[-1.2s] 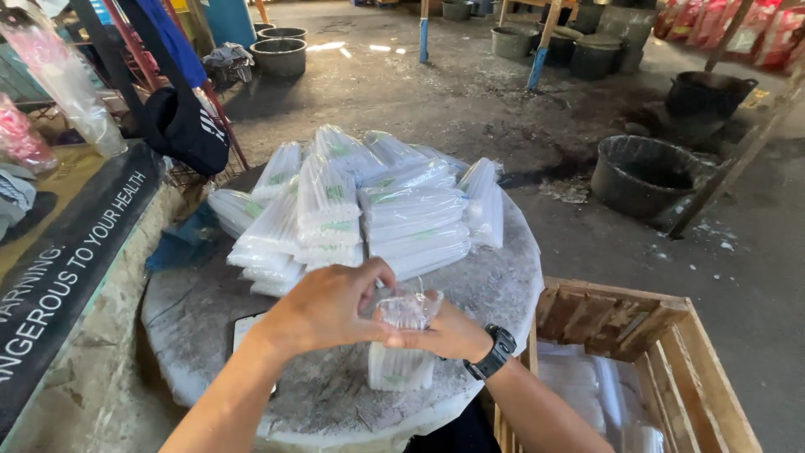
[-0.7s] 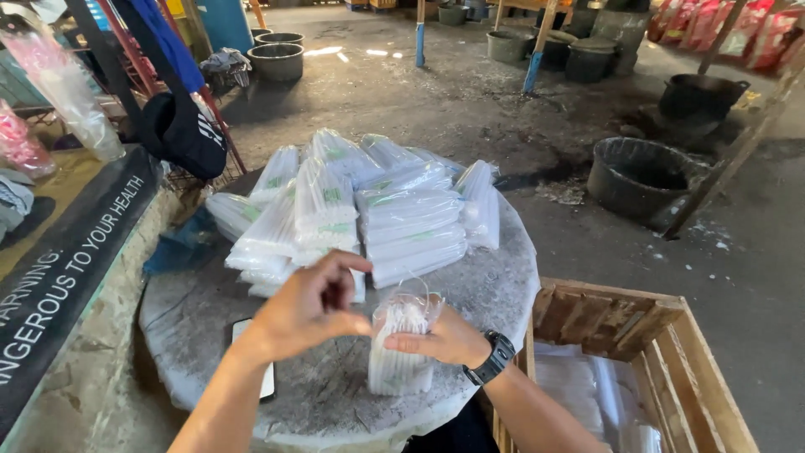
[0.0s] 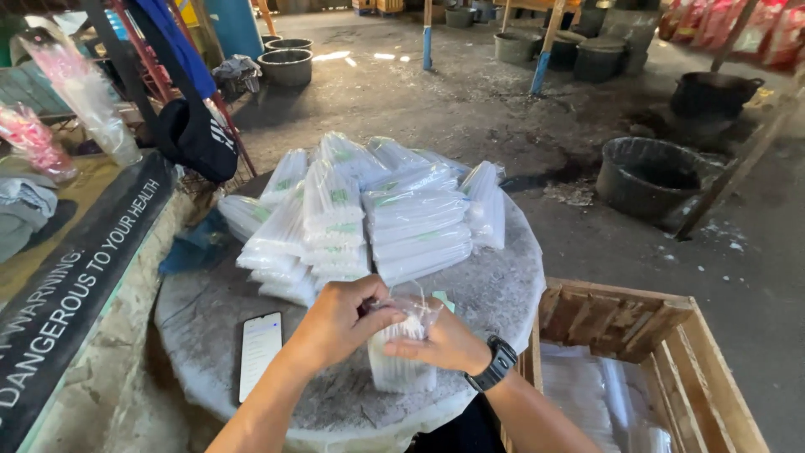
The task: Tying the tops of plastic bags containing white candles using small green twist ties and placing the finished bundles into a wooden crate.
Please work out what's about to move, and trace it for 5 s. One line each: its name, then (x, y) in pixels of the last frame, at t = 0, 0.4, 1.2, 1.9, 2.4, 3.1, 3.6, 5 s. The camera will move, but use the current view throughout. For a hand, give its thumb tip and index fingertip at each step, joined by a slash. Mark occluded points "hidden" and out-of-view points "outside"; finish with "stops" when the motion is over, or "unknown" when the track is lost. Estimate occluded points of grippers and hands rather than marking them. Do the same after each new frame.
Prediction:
clear plastic bag of white candles: (402, 351) (409, 354) (406, 355) (408, 352) (417, 357) (416, 355) (403, 352) (386, 337)
left hand: (399, 314)/(381, 315) (411, 325)/(395, 312) (416, 319)/(398, 313) (430, 320)/(416, 311) (412, 337)/(413, 307) (433, 314)/(414, 316) (413, 304)/(404, 306) (395, 369)/(384, 318)
right hand: (382, 345)/(372, 316) (414, 310)/(417, 310) (402, 298)/(405, 292) (411, 330)/(409, 284) (388, 342)/(398, 311) (406, 333)/(417, 333) (384, 353)/(387, 307) (398, 324)/(392, 333)

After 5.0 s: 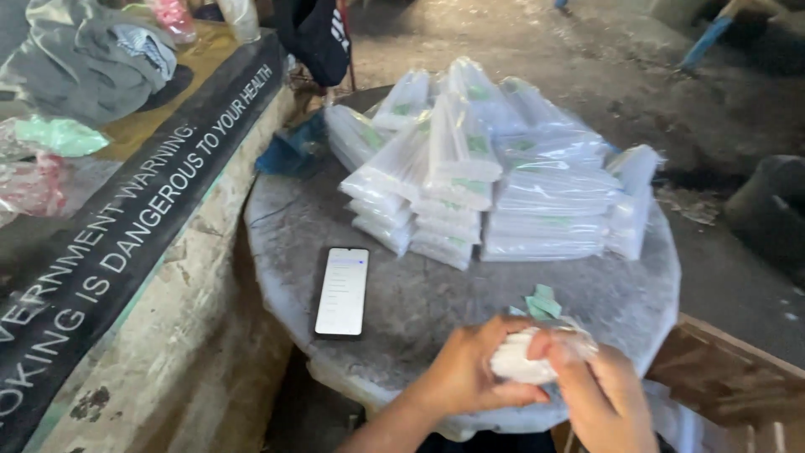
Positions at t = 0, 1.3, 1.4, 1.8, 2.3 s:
clear plastic bag of white candles: (533, 356) (544, 407) (545, 411) (584, 449) (579, 407)
small blue-green twist tie: hidden (338, 213) (374, 247) hidden hidden
left hand: (537, 401)/(530, 328) (368, 162)/(374, 165) (422, 200)/(419, 213) (579, 370)/(570, 361) (534, 359)/(522, 360)

